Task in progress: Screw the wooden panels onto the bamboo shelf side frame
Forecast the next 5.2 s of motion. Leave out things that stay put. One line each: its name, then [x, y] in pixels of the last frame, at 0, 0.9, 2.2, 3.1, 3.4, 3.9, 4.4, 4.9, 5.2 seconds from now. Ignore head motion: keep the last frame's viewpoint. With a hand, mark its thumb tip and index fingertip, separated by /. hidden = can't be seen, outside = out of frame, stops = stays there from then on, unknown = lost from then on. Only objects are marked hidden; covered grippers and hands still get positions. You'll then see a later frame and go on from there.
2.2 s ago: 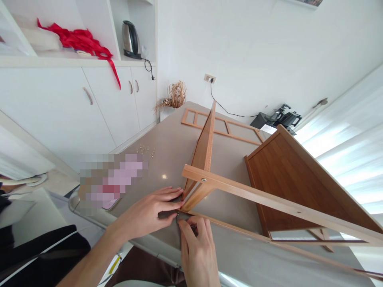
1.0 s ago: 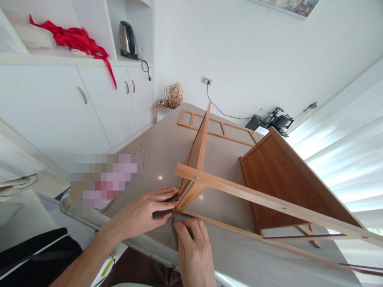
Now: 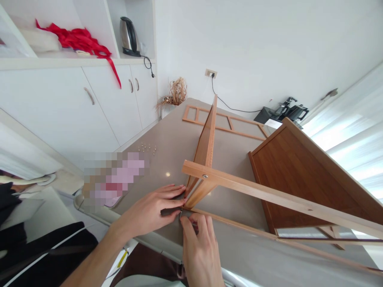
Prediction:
left hand: [176, 209]/[190, 202] [176, 206]/[189, 203] [175, 210]/[186, 192] [175, 216]/[184, 192] stops

